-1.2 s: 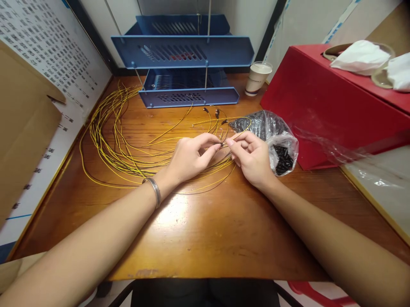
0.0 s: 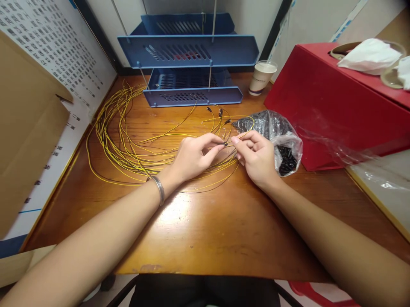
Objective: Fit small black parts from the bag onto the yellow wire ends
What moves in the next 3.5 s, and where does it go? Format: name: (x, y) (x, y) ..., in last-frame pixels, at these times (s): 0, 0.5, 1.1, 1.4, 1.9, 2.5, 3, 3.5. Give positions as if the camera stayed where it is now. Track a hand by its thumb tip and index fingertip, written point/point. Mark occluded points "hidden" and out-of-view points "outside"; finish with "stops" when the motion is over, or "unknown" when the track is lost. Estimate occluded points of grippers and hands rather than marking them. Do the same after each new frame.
right hand: (230, 139)/(236, 144) (230, 139)/(235, 144) (225, 142)/(231, 148) (229, 139)/(236, 143) (228, 139)/(232, 145) (227, 141)/(230, 144) (226, 139)/(230, 142) (226, 139)/(228, 141)

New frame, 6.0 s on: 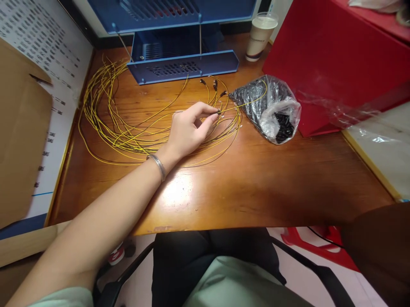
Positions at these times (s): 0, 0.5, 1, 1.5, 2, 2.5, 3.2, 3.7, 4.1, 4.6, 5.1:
small black sleeve part: (219, 112) (217, 113) (217, 112) (211, 107) stops
thin yellow wire: (233, 107) (230, 109) (230, 109) (223, 96) (224, 98) stops
left hand: (215, 116)/(215, 115) (215, 117)/(216, 116) (214, 117)/(214, 115) (209, 113)/(210, 111) stops

